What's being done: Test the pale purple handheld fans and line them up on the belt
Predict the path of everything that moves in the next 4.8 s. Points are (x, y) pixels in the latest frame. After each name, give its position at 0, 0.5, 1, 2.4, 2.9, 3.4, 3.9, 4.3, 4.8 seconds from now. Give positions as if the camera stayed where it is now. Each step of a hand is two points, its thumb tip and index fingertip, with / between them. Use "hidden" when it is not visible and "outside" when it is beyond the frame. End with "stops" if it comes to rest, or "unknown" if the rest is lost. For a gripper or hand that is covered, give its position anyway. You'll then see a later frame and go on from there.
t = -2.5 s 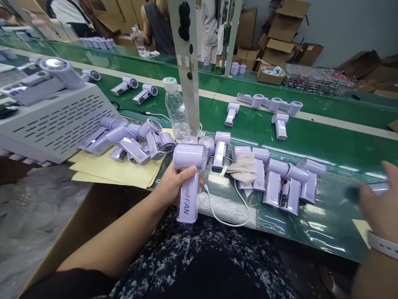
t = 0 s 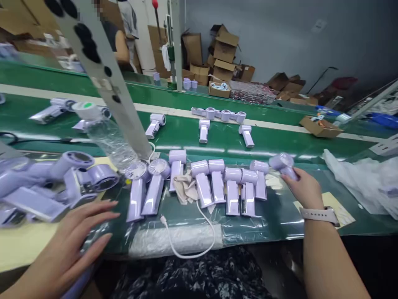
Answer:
pale purple handheld fan: (285, 168) (309, 172) stops
pale purple handheld fan: (204, 130) (204, 130) (205, 129) (101, 207) (76, 209) (85, 227) (127, 210) (152, 200) (160, 203)
pale purple handheld fan: (246, 135) (247, 133) (212, 127) (117, 194) (103, 192) (105, 200) (140, 183) (187, 203) (189, 208)
white charging cable: (190, 256) (190, 256) (190, 256) (159, 239) (152, 243) (168, 264) (161, 279) (183, 270) (183, 270)
right hand: (278, 175)/(281, 171) (253, 147)/(256, 144) (203, 137)/(207, 134) (144, 243)/(157, 261) (145, 246)/(145, 263) (156, 227)/(160, 251) (151, 218)/(156, 192) (196, 209)/(196, 197) (196, 214)/(195, 200)

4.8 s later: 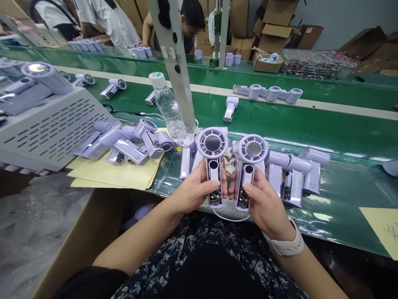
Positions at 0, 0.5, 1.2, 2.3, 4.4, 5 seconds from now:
pale purple handheld fan: (213, 162) (211, 161) (212, 163) (224, 171) hidden (207, 190)
pale purple handheld fan: (248, 166) (249, 170) (248, 169) (256, 179) hidden hidden
left hand: (224, 183)/(223, 174) (220, 174)/(219, 165) (221, 175)/(218, 167) (225, 184)/(216, 167) unknown
right hand: (242, 180)/(238, 170) (245, 179)/(240, 176) (243, 178)/(237, 171) (264, 176)/(248, 173) unknown

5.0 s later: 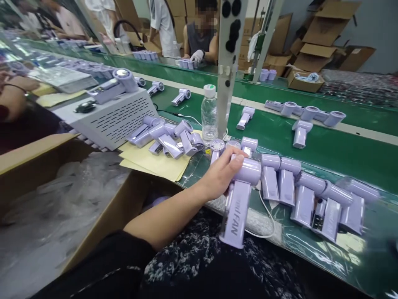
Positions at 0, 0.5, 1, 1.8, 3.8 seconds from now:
pale purple handheld fan: (240, 193) (259, 189) (243, 196) (260, 194) (261, 197)
left hand: (242, 153)/(244, 160) (265, 177)/(253, 156) (226, 193)/(230, 157) (159, 147)/(163, 153) (158, 154)/(161, 153)

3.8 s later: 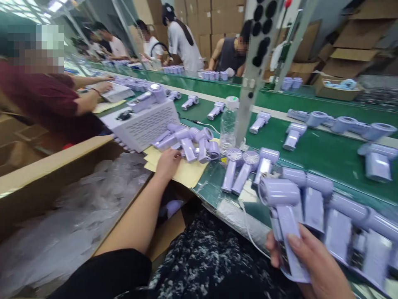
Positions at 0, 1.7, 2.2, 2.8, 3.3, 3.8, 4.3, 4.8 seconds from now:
pale purple handheld fan: (285, 218) hidden hidden (279, 219) (295, 227) (269, 210) (254, 206) (259, 192)
small translucent plastic bag: hidden hidden (116, 202) (212, 178) (242, 183) (234, 182) (236, 172) (241, 182)
left hand: (179, 158)/(182, 157) (133, 180)/(129, 179) (129, 188)/(124, 185) (200, 185)/(199, 189) (252, 209)/(258, 206) (250, 193)/(249, 185) (242, 180)/(245, 167) (241, 174)/(245, 166)

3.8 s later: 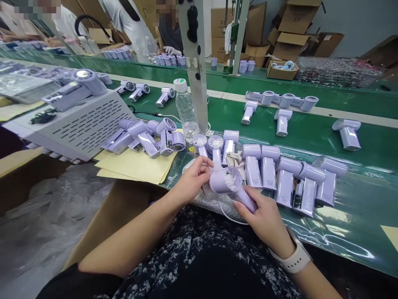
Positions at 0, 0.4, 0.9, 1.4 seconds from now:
pale purple handheld fan: (233, 186) (220, 186) (224, 173) (228, 183)
small translucent plastic bag: (198, 169) (198, 159) (205, 167) (211, 151)
left hand: (214, 175)/(212, 169) (204, 165)/(206, 152) (204, 160)/(208, 152) (208, 184)/(226, 162)
right hand: (236, 200)/(234, 190) (228, 198)/(229, 188) (226, 186)/(229, 181) (239, 178)/(218, 189)

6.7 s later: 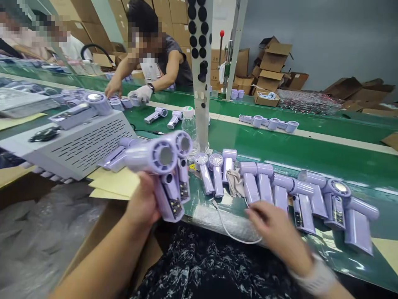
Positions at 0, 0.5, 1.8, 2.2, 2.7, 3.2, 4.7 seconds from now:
white charging cable: (239, 240) (219, 216) (233, 247) (244, 242) stops
pale purple handheld fan: (182, 162) (208, 163) (206, 167) (213, 160) (261, 185) (269, 192) (269, 196)
pale purple handheld fan: (163, 174) (193, 172) (191, 180) (205, 179) (219, 180) (242, 187) (238, 188)
left hand: (147, 172)/(175, 172) (172, 165)/(202, 174) (172, 178)/(203, 183) (207, 185)/(212, 179) (234, 200)/(233, 181) (256, 206)/(246, 197) (248, 199)/(239, 189)
right hand: (250, 211)/(255, 217) (214, 207)/(218, 223) (217, 199)/(218, 218) (228, 187)/(224, 178) (255, 198)/(249, 187) (264, 204)/(257, 192) (269, 202)/(261, 195)

